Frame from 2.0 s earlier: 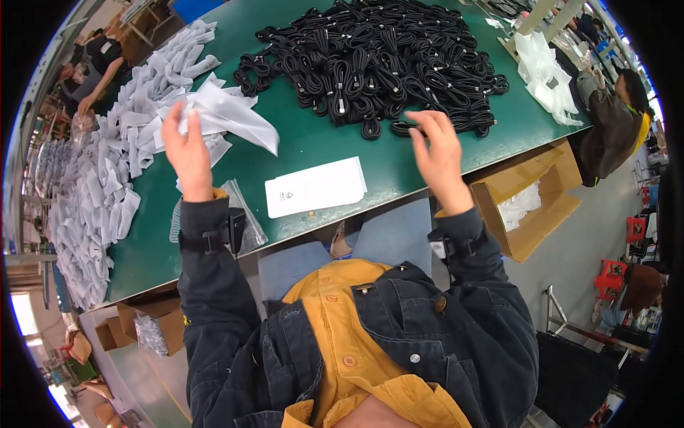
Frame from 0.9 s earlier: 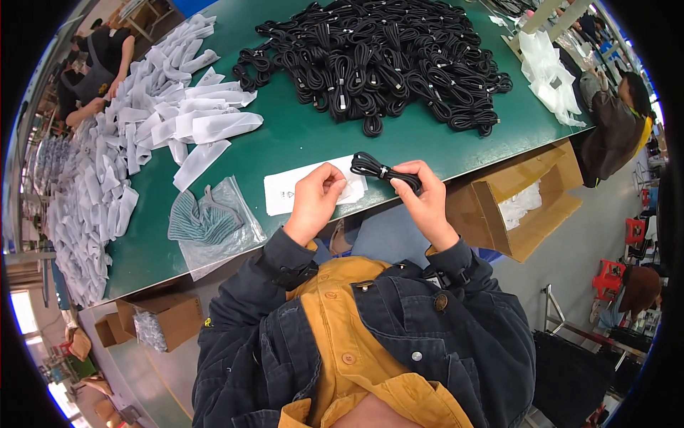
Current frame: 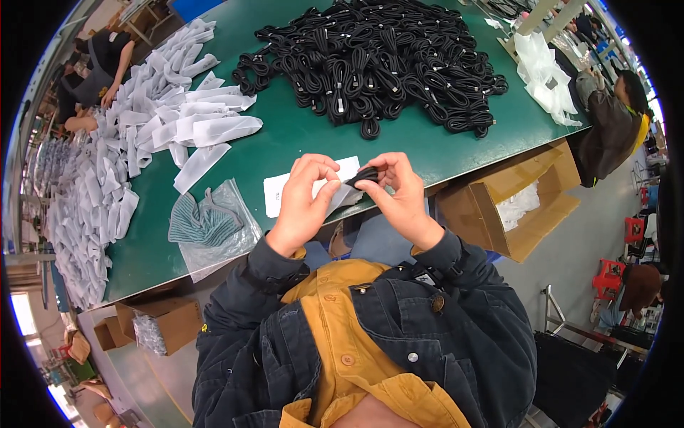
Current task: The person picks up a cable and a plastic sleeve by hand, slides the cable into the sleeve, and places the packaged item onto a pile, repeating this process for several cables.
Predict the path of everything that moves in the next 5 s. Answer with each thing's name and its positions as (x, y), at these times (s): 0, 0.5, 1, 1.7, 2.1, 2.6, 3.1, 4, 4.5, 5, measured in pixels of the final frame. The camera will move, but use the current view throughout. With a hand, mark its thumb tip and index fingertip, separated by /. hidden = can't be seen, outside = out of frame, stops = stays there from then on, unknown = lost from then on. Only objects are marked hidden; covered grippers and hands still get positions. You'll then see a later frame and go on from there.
white plastic sleeve: (335, 194) (239, 128) (251, 145) stops
coiled black cable: (370, 121) (369, 123) (392, 141) (380, 176) (371, 168) (378, 171) (370, 195) (344, 188) hidden hidden
white plastic sleeve: hidden (313, 187) (298, 188) (299, 189) (296, 188) (295, 189) (299, 180) (320, 186) (262, 131) (223, 127)
coiled black cable: hidden hidden hidden hidden hidden hidden hidden hidden (356, 112) (372, 119)
left hand: (334, 182)/(330, 181) (219, 126)/(213, 115) (345, 192)/(343, 188) (338, 194)/(336, 192) (339, 193)/(335, 189) (336, 192)/(332, 189) (341, 196)/(341, 192) (325, 183)/(321, 183) (236, 111)/(243, 108) (331, 185)/(332, 174)
right hand: (362, 186)/(359, 173) (374, 141)/(374, 124) (398, 150)/(406, 152) (398, 187)/(394, 179) (375, 183)/(384, 168) (376, 185)/(388, 171) (369, 203)/(375, 191) (351, 199)/(346, 179) (355, 123)/(356, 101) (377, 133)/(386, 116)

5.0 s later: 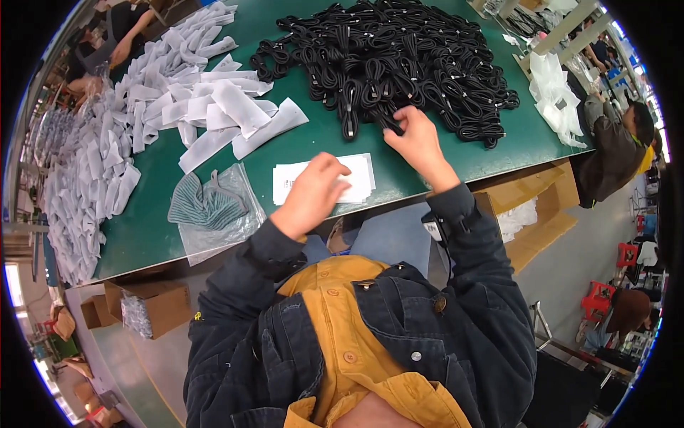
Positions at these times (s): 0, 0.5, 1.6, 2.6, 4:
coiled black cable: (387, 119) (401, 167) (367, 180) hidden hidden
white plastic sleeve: (301, 180) (306, 180) (342, 188) (264, 120) (264, 120)
coiled black cable: (349, 111) (349, 111) (349, 111) (394, 171) hidden
white plastic sleeve: hidden hidden hidden (305, 182) (286, 118)
left hand: (341, 179)/(344, 168) (350, 185)/(347, 183) (338, 173)/(334, 171) (353, 184)/(351, 180) (262, 114)/(267, 112)
right hand: (390, 134)/(400, 118) (409, 181)/(415, 168) (365, 186)/(359, 165) (399, 184)/(401, 164) (385, 118)/(389, 96)

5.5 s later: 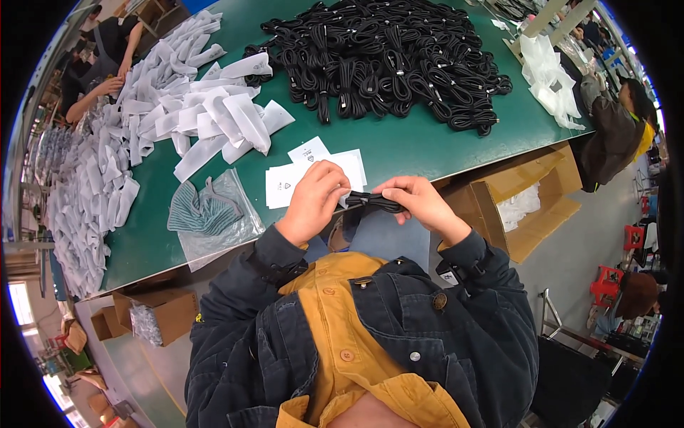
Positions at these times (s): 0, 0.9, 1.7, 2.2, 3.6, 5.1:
coiled black cable: (374, 201) (353, 180) hidden hidden hidden hidden
white plastic sleeve: (314, 158) (331, 188) (245, 108) (248, 84) stops
coiled black cable: hidden hidden (368, 92) (389, 108) (332, 165) hidden
white plastic sleeve: hidden hidden (314, 179) (298, 182) (324, 180) (217, 124)
left hand: (344, 191)/(344, 187) (331, 173)/(327, 175) (238, 125)/(229, 113) (350, 187)/(347, 181) (312, 154)/(311, 153) (341, 182)/(338, 180)
right hand: (387, 203)/(376, 189) (352, 191)/(350, 174) (369, 84)/(373, 74) (402, 128)/(407, 118) (357, 175)/(351, 152) (394, 198)/(377, 181)

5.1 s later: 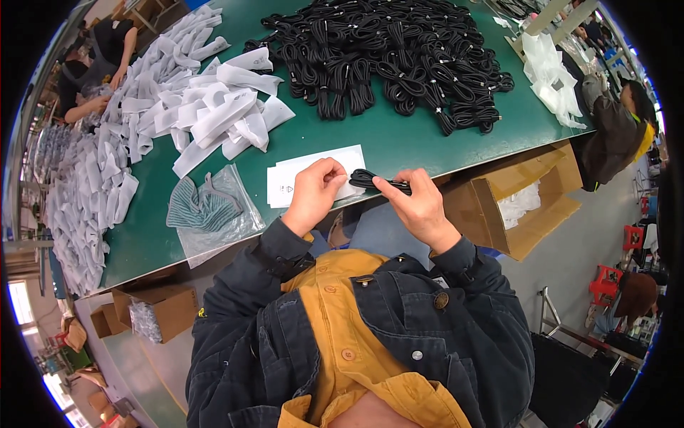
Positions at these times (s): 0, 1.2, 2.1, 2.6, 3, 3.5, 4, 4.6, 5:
coiled black cable: (379, 183) (369, 174) hidden hidden hidden hidden hidden hidden hidden
white plastic sleeve: (294, 182) (346, 181) (257, 119) stops
coiled black cable: hidden hidden (391, 111) (383, 179) (377, 186) (378, 182) (378, 184) (368, 186) (336, 155)
white plastic sleeve: hidden hidden (301, 177) (300, 179) (296, 185) (296, 183) (295, 184) (298, 183) (331, 169)
left hand: (343, 178)/(340, 176) (345, 173)/(344, 169) (348, 180)/(348, 175) (344, 177)/(341, 175) (341, 181)/(338, 179) (339, 183)/(336, 183) (337, 182)/(335, 181) (347, 184)/(347, 181) (307, 143)/(318, 142)
right hand: (396, 194)/(380, 177) (369, 179)/(366, 166) (405, 123)/(401, 115) (399, 183)/(391, 178) (394, 186)/(387, 186) (395, 185)/(387, 187) (393, 192)/(392, 181) (373, 194)/(372, 176) (355, 166)/(357, 151)

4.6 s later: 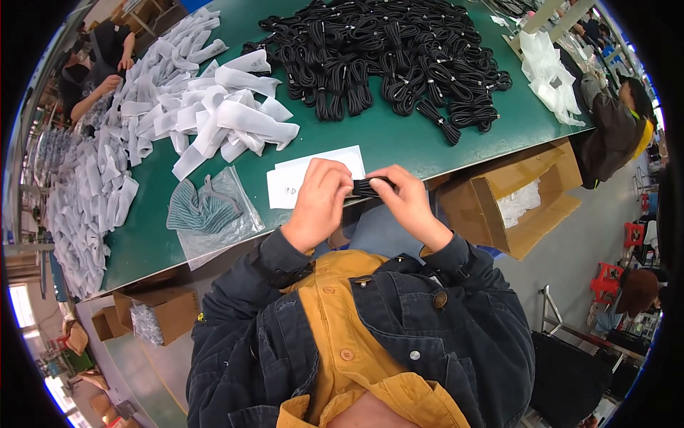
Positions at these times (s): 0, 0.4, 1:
coiled black cable: (367, 187) (333, 158) hidden
white plastic sleeve: (296, 186) (329, 172) (279, 127)
left hand: (345, 186)/(345, 183) (305, 146)/(315, 144) (280, 157)/(294, 126)
right hand: (371, 195)/(370, 178) (352, 168)/(354, 153) (425, 127)/(435, 106)

